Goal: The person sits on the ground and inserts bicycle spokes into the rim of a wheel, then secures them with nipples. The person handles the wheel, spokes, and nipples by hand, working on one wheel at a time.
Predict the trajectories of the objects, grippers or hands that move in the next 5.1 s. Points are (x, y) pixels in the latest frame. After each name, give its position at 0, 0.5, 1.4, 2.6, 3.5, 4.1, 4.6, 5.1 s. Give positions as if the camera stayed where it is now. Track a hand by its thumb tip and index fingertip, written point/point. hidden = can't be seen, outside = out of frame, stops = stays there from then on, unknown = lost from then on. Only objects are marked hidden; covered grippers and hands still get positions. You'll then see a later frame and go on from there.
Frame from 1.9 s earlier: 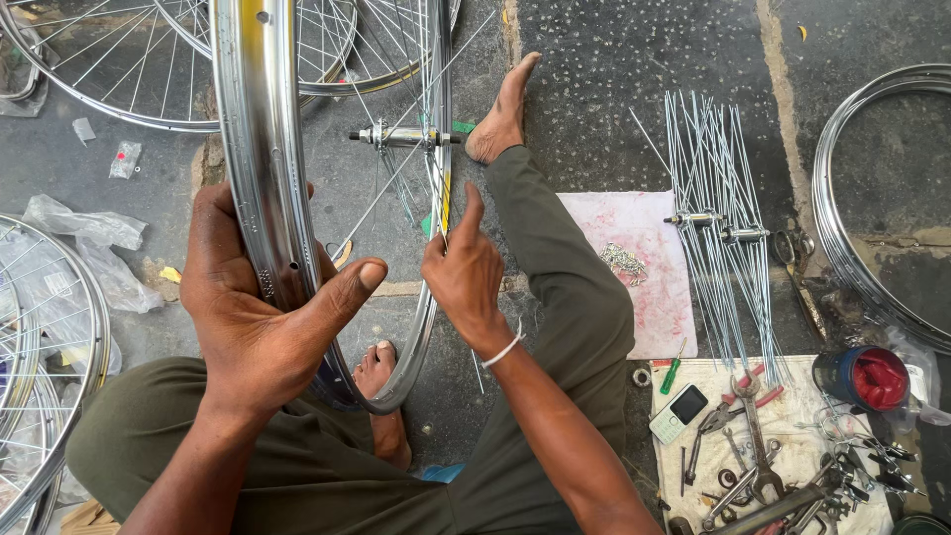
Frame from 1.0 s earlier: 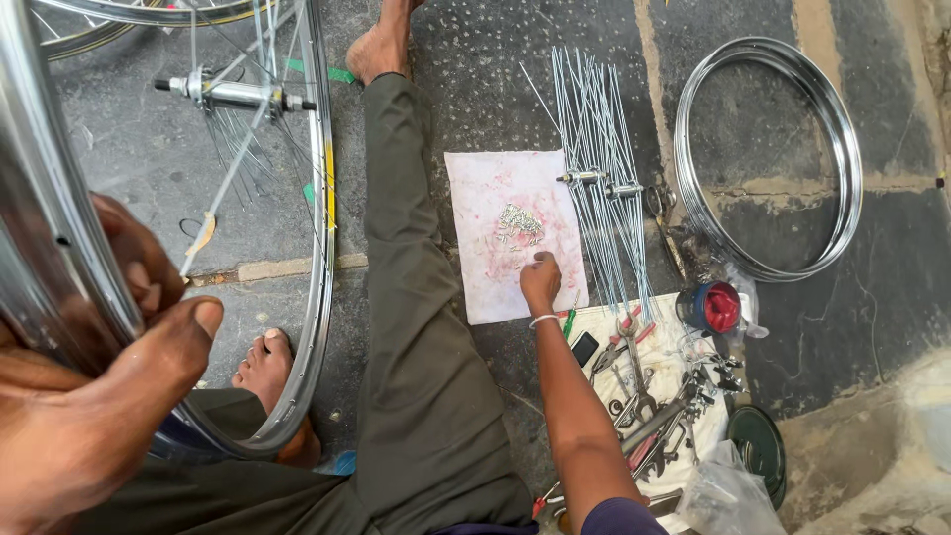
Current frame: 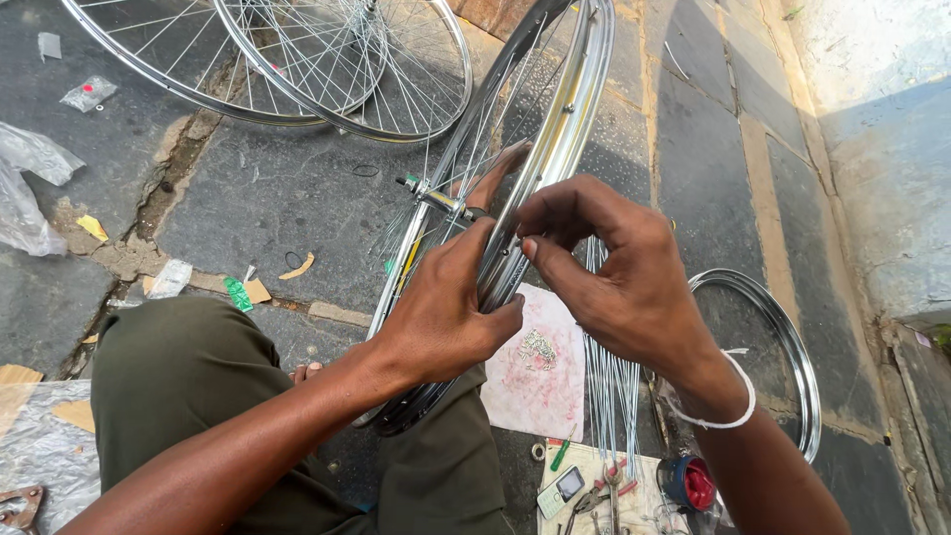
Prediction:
chrome bicycle wheel rim with hub and loose spokes: (505, 193) (495, 193) (503, 185) (479, 207) (491, 214) (442, 250) (490, 222) (508, 224)
small silver spoke nipple: (519, 241) (497, 239) hidden hidden hidden hidden hidden hidden
left hand: (512, 302)/(505, 249) (506, 298)/(502, 238) (469, 213)/(471, 170) (422, 193)/(423, 156) (415, 251)/(426, 228) (457, 295)/(435, 239) (513, 295)/(494, 255) (543, 283)/(522, 265)
right hand: (526, 249)/(522, 224) (506, 248)/(498, 207) (464, 233)/(446, 194) (428, 198)/(393, 171) (495, 172)/(480, 113) (540, 388)/(550, 383) (528, 374)/(535, 375) (557, 269)/(551, 249)

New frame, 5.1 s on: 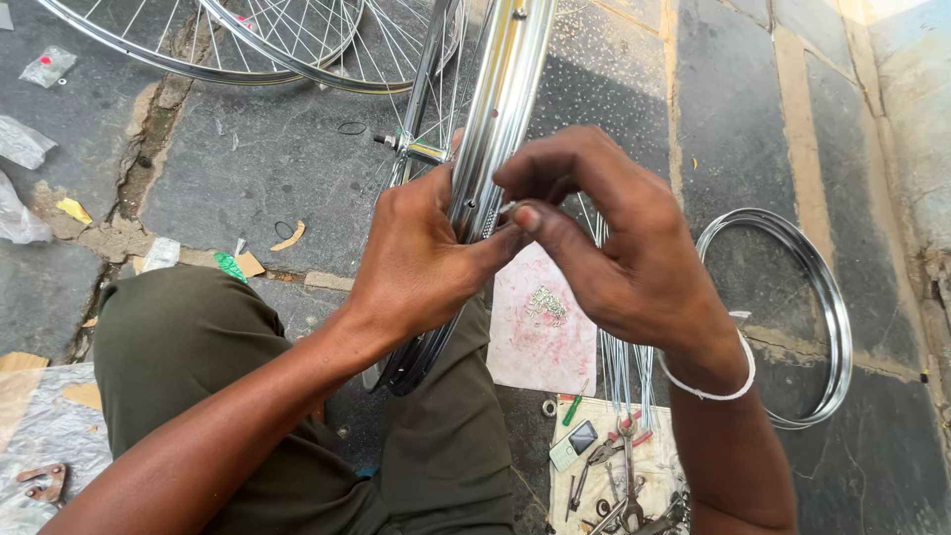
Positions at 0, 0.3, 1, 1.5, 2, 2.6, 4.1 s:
chrome bicycle wheel rim with hub and loose spokes: (478, 163) (460, 158) (463, 117) (457, 145) (448, 142) (449, 126) (456, 160)
small silver spoke nipple: (507, 210) (467, 200) hidden hidden hidden hidden hidden
left hand: (524, 229)/(501, 211) (523, 221)/(514, 142) (450, 177)/(435, 211) (400, 207)/(399, 159) (369, 205)/(364, 157) (351, 178)/(349, 136) (394, 165)/(378, 125)
right hand: (529, 210)/(518, 187) (497, 196)/(467, 165) (514, 152)/(522, 137) (410, 213)/(390, 177) (372, 226)/(350, 186) (353, 197)/(333, 170) (385, 183)/(370, 145)

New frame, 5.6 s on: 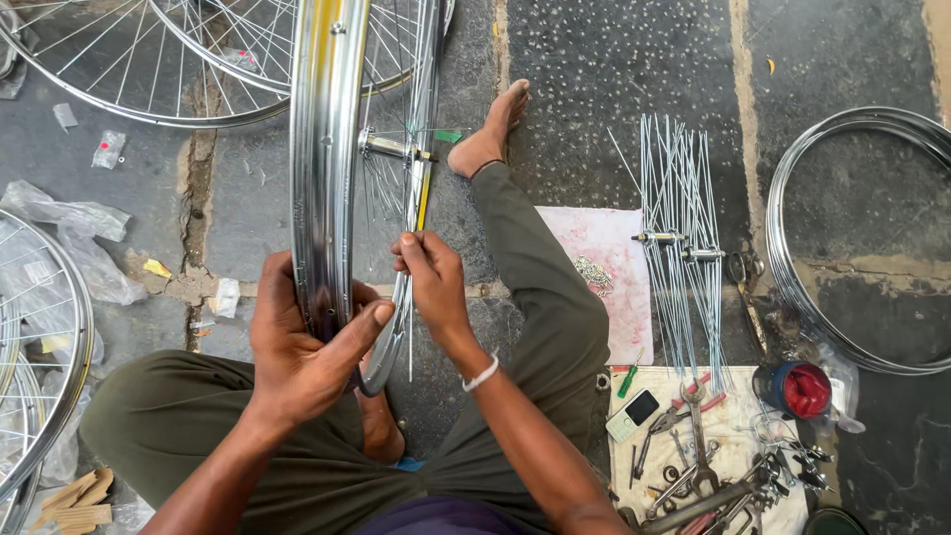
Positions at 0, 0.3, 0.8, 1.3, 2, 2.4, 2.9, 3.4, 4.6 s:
chrome bicycle wheel rim with hub and loose spokes: (357, 171) (357, 189) (358, 198) (385, 171) (346, 140) (384, 151) (368, 156) (347, 156) (351, 172)
small silver spoke nipple: hidden hidden hidden hidden hidden (489, 211) (346, 237) hidden hidden
left hand: (383, 309)/(333, 263) (405, 321)/(350, 260) (405, 306)/(378, 214) (427, 259)/(393, 200) (399, 261)/(376, 208) (438, 258)/(404, 179) (431, 254)/(403, 170) (331, 220)/(340, 172) (310, 210)/(320, 157)
right hand: (408, 238)/(396, 248) (389, 193)/(411, 186) (420, 213)/(410, 192) (614, 237)/(627, 234) (544, 312)/(544, 313) (521, 225)/(519, 180) (355, 234)/(314, 184) (380, 194)/(351, 203) (364, 241)/(338, 178)

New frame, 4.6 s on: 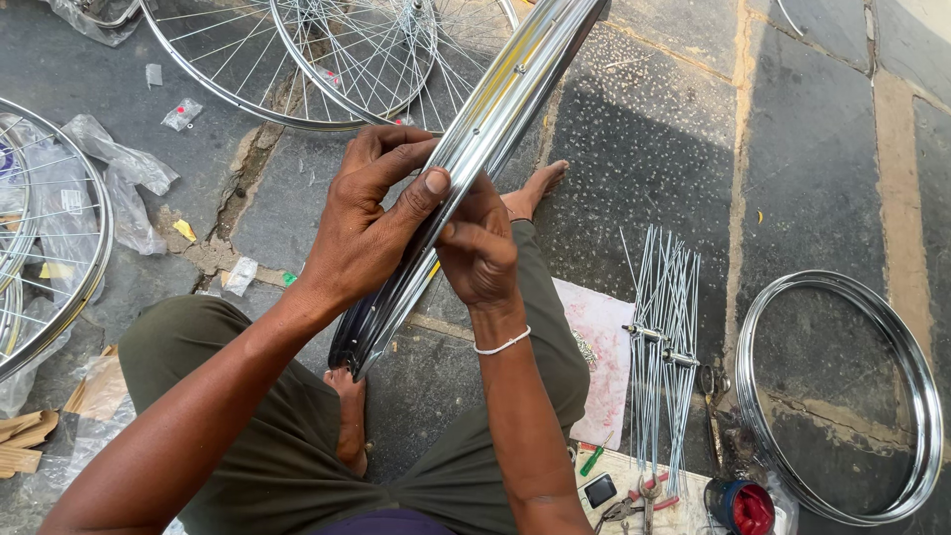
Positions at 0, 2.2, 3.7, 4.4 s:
chrome bicycle wheel rim with hub and loose spokes: (468, 171) (415, 227) (449, 208) (454, 210)
round metal spoke wrench: hidden hidden (380, 235) (361, 233)
left hand: (443, 185)/(451, 153) (351, 195)/(348, 181) (359, 217)/(361, 192) (359, 221)/(355, 198)
right hand: (454, 229)/(447, 176) (582, 435)/(595, 439) (390, 257)/(405, 225) (355, 244)/(374, 207)

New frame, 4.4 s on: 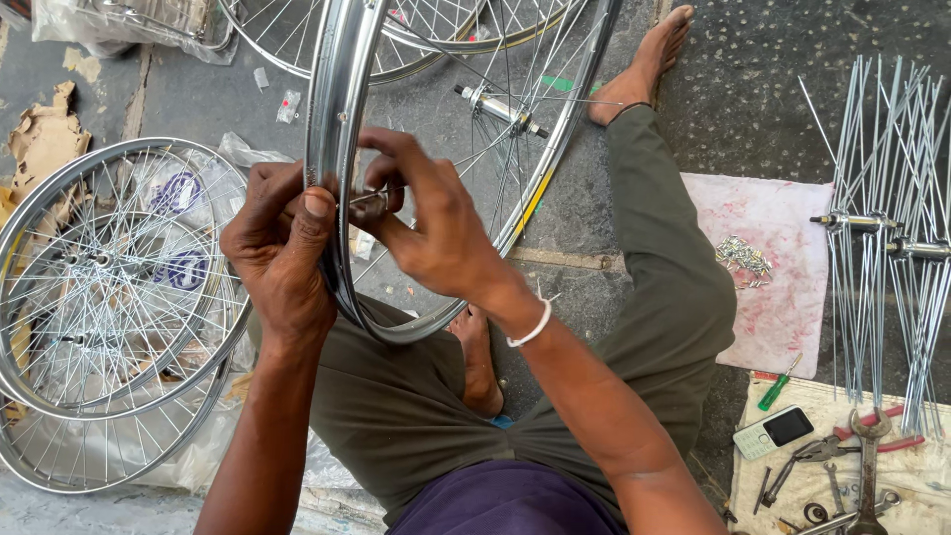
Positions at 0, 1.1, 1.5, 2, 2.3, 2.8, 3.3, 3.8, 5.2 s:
chrome bicycle wheel rim with hub and loose spokes: (446, 141) (428, 144) (434, 146) (425, 144) (428, 141) (428, 143) (395, 148) (425, 122) (433, 130)
round metal spoke wrench: (371, 202) (349, 204) (359, 197) (348, 199) (348, 206) (354, 208) hidden hidden hidden
left hand: (324, 203)/(323, 173) (302, 203)/(298, 167) (308, 203)/(302, 172) (301, 211)/(296, 172) (308, 209)/(303, 173) (312, 209)/(310, 181) (320, 202)/(308, 165) (413, 333)/(341, 222) (484, 232)/(459, 118)
right hand: (350, 224)/(356, 172) (340, 243)/(327, 185) (348, 219)/(345, 170) (342, 242)/(329, 166) (342, 240)/(339, 178) (335, 233)/(335, 203) (738, 266)/(752, 274) (700, 266)/(714, 259) (718, 52)/(707, 47)

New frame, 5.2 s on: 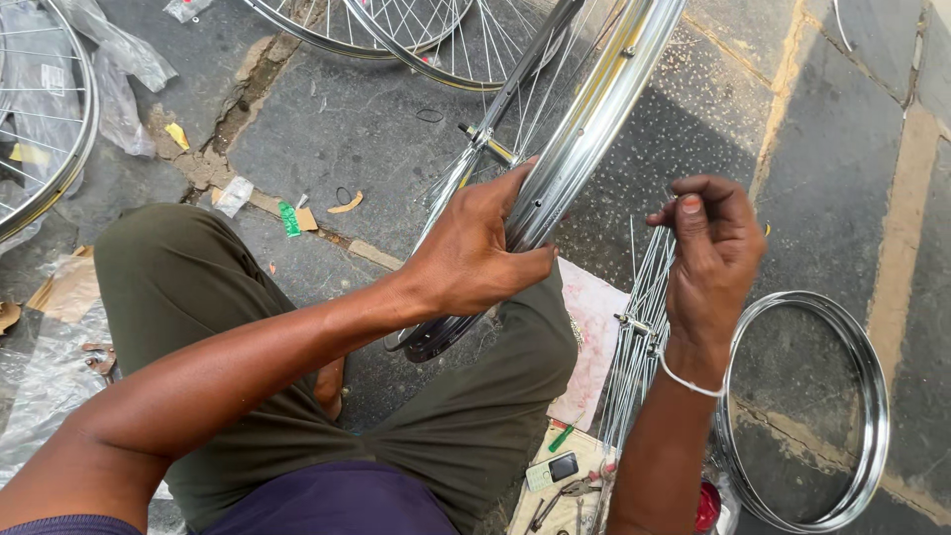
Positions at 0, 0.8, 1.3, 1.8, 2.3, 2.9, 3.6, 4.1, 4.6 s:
chrome bicycle wheel rim with hub and loose spokes: (542, 163) (533, 145) (500, 114) (505, 143) (490, 159) (493, 166) (488, 158) (496, 168) (498, 177)
small silver spoke nipple: (672, 199) (537, 203) (467, 185) (407, 170) (398, 160) (412, 161) hidden hidden hidden
left hand: (546, 251)/(559, 166) (561, 242)/(569, 175) (451, 165)/(457, 113) (416, 156)/(420, 109) (402, 142)/(398, 95) (400, 146)/(393, 109) (390, 184)/(393, 198) (483, 256)/(470, 181) (495, 265)/(497, 199)
right hand: (686, 210)/(680, 204) (552, 214)/(565, 177) (470, 192)/(454, 148) (426, 187)/(425, 140) (418, 170)/(411, 138) (437, 175)/(420, 123) (486, 204)/(494, 200) (474, 223)/(488, 186) (485, 205)/(496, 166)

